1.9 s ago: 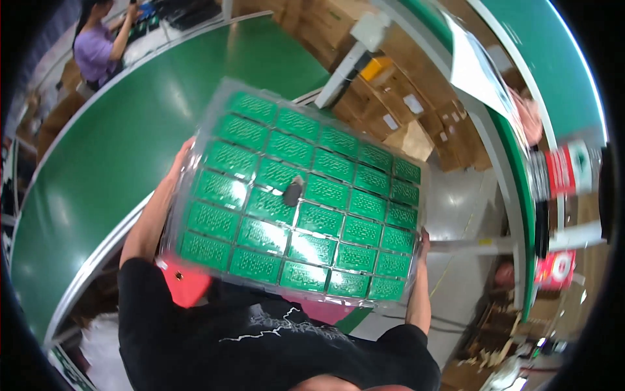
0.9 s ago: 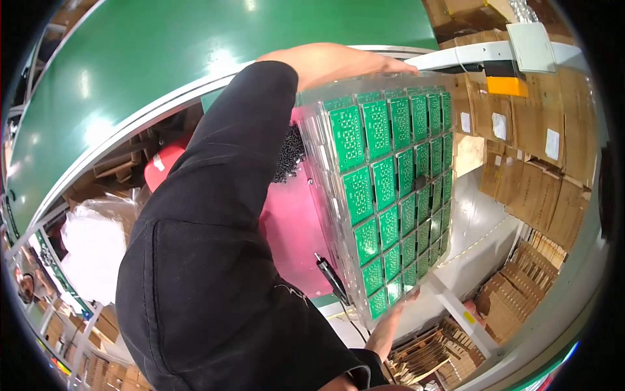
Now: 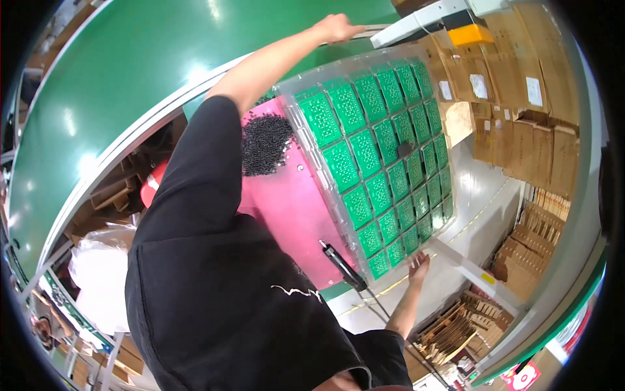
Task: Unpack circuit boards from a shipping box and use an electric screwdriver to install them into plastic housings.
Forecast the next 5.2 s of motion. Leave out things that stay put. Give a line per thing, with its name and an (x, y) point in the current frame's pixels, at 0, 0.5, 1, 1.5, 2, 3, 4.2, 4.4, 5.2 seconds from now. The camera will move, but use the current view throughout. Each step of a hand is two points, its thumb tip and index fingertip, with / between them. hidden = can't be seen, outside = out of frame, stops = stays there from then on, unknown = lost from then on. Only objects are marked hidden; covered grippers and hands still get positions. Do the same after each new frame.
small dark gray block: (404, 149) (404, 149) (404, 149) (404, 149) (404, 149) (404, 149) (402, 139) (324, 110) (230, 114)
red plastic stool: (153, 186) (153, 186) (175, 195) (199, 197) (197, 179) stops
black plastic housing: hidden hidden hidden hidden hidden hidden hidden (256, 260) (244, 302)
left hand: (367, 37)/(348, 40) (288, 66)/(287, 64) (167, 201)/(154, 185) (192, 205)/(168, 196) (163, 190)/(161, 190) (139, 314)/(134, 315) (390, 142)/(399, 133) (306, 106)/(315, 88) (214, 115)/(214, 92)
right hand: (430, 257)/(420, 251) (421, 244)/(424, 252) (295, 239)/(304, 231) (295, 210)/(299, 202) (288, 264)/(289, 263) (254, 283)/(263, 288) (242, 273)/(257, 289) (245, 276)/(256, 282) (247, 310)/(242, 313)

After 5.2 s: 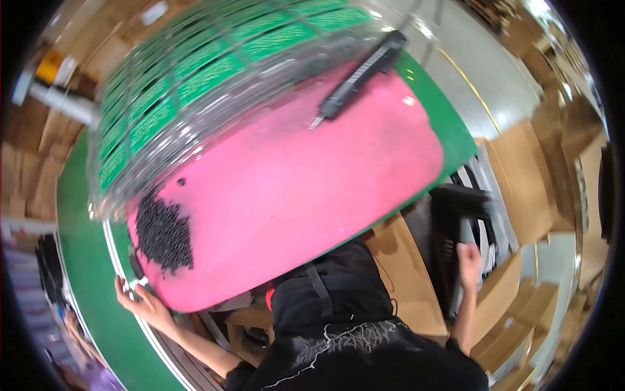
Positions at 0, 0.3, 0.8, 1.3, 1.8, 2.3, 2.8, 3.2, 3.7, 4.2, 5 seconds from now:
black plastic housing: (449, 244) (517, 159) (301, 218) (284, 216) (281, 220) stops
green circuit board: (192, 84) (192, 84) (192, 84) (203, 72) (199, 184) (285, 269) (274, 231) (273, 216) (272, 215) (270, 216) (268, 219)
black electric screwdriver: (361, 75) (361, 75) (361, 75) (361, 75) (361, 75) (361, 75) (361, 75) (361, 75) (361, 75) (361, 75) (375, 56)
left hand: (134, 285)/(117, 281) (139, 314)/(121, 302) (238, 206)/(230, 194) (226, 197)/(208, 190) (212, 227)/(196, 174) (260, 282)/(260, 238) (252, 259)/(243, 215) (256, 251)/(241, 208) (257, 252)/(241, 207) (254, 250)/(241, 209) (178, 202)/(175, 194)
right hand: (459, 244)/(462, 253) (495, 226)/(499, 220) (257, 181)/(261, 166) (219, 49)/(209, 44) (248, 183)/(207, 177) (343, 234)/(335, 230) (333, 236)/(319, 190) (327, 214)/(312, 181) (327, 213)/(310, 181) (328, 212)/(311, 179) (372, 25)/(393, 8)

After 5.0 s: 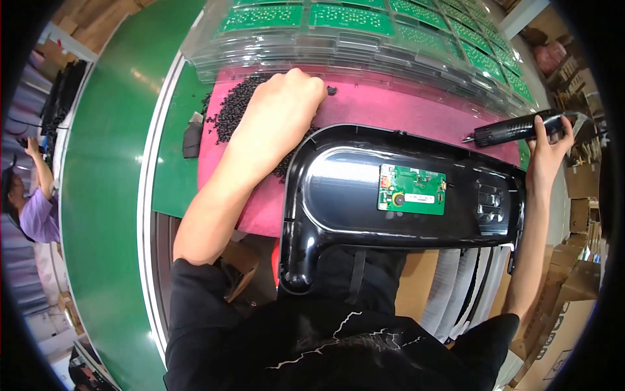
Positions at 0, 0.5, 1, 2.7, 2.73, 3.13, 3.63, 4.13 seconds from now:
black electric screwdriver: (518, 129) (526, 146) (517, 193) (504, 195) (505, 195) (521, 193) (523, 180) (519, 164)
left hand: (305, 109)/(308, 100) (374, 124)/(380, 111) (395, 152)/(398, 150) (399, 180)/(408, 161) (396, 181)/(403, 161) (393, 174)/(400, 168) (384, 192)/(388, 184) (378, 188)/(386, 181)
right hand: (538, 114)/(552, 113) (573, 134)/(552, 115) (594, 229)/(580, 169) (577, 261)/(570, 183) (576, 261)/(569, 181) (563, 198)/(541, 157) (549, 180)/(523, 146) (539, 169)/(502, 131)

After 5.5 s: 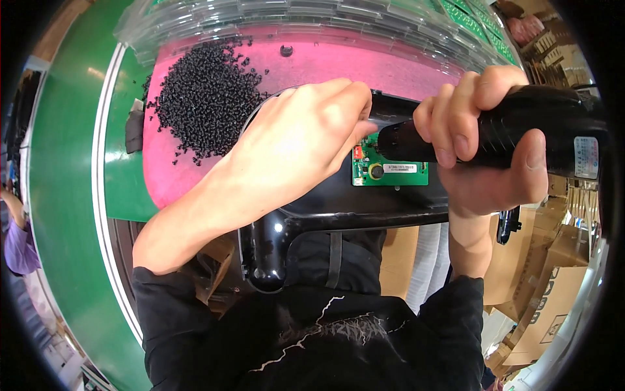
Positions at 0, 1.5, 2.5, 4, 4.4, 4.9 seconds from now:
black plastic housing: (376, 176) (376, 176) (376, 176) (376, 176) (376, 176) (414, 156)
green circuit board: (390, 164) (390, 164) (390, 164) (390, 164) (390, 164) (405, 159)
black electric screwdriver: (488, 132) (503, 188) (493, 170) (538, 165) (497, 116) (507, 107)
left hand: (363, 127)/(351, 115) (366, 147)/(380, 134) (358, 152)/(361, 132) unknown
right hand: (548, 143)/(481, 95) (583, 252)/(572, 161) (531, 217)/(462, 125) (538, 190)/(503, 146) (536, 96)/(519, 91) unknown

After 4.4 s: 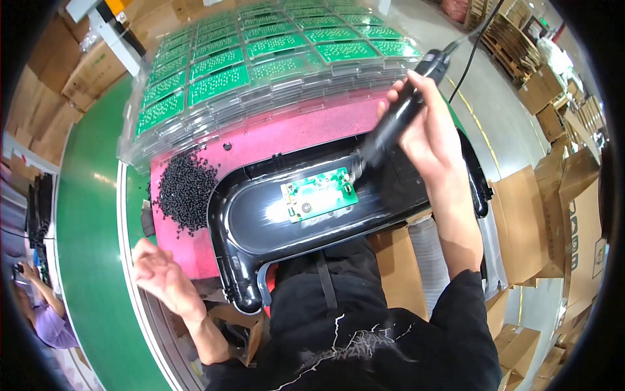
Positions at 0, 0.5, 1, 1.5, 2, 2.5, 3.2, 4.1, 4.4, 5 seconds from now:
black plastic housing: (332, 195) (352, 182) (386, 188) (367, 196) (102, 162) (95, 349) hidden hidden hidden hidden
green circuit board: (319, 195) (331, 188) (342, 221) (347, 209) (105, 247) (115, 362) hidden hidden hidden hidden
black electric screwdriver: (400, 112) (400, 94) stops
left hand: (169, 261)/(152, 263) (238, 260)/(243, 278) (278, 295)/(280, 288) (277, 284)/(310, 268) (158, 337)/(155, 312) (123, 352)/(116, 335) (353, 260)/(325, 194) (363, 251)/(380, 248) (373, 250)/(387, 247) (373, 261)/(387, 254)

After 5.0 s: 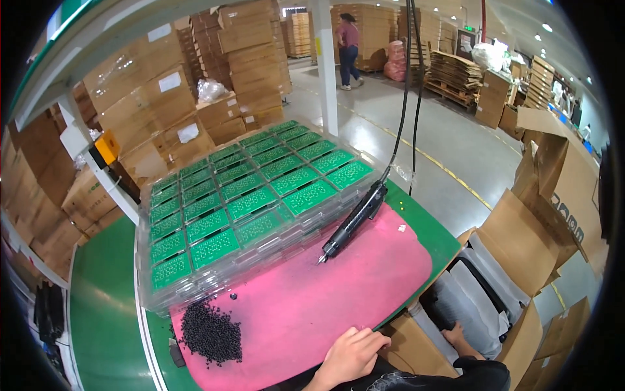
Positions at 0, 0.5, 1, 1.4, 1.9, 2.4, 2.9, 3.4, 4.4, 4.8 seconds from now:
black plastic housing: (436, 311) (448, 312) (430, 290) (320, 308) (325, 315) stops
green circuit board: (309, 196) (309, 196) (309, 196) (291, 210) (241, 201) (296, 296) (300, 309) (308, 315) (304, 310) (296, 314)
left hand: (375, 350)/(385, 342) (379, 348)/(387, 340) (313, 365)/(314, 345) (246, 365)/(238, 368) (248, 363)/(235, 362) (281, 316)/(266, 277) (289, 330)/(275, 291) (300, 344)/(284, 313) (299, 339)/(284, 308) (286, 322)/(272, 303)
right hand: (443, 331)/(455, 323) (459, 328)/(470, 325) (452, 312)/(459, 309) (282, 235)/(280, 222) (259, 194)/(261, 191) (305, 269)/(304, 263) (330, 276)/(324, 273) (348, 310)/(334, 287) (344, 304)/(327, 283) (352, 292)/(332, 259)

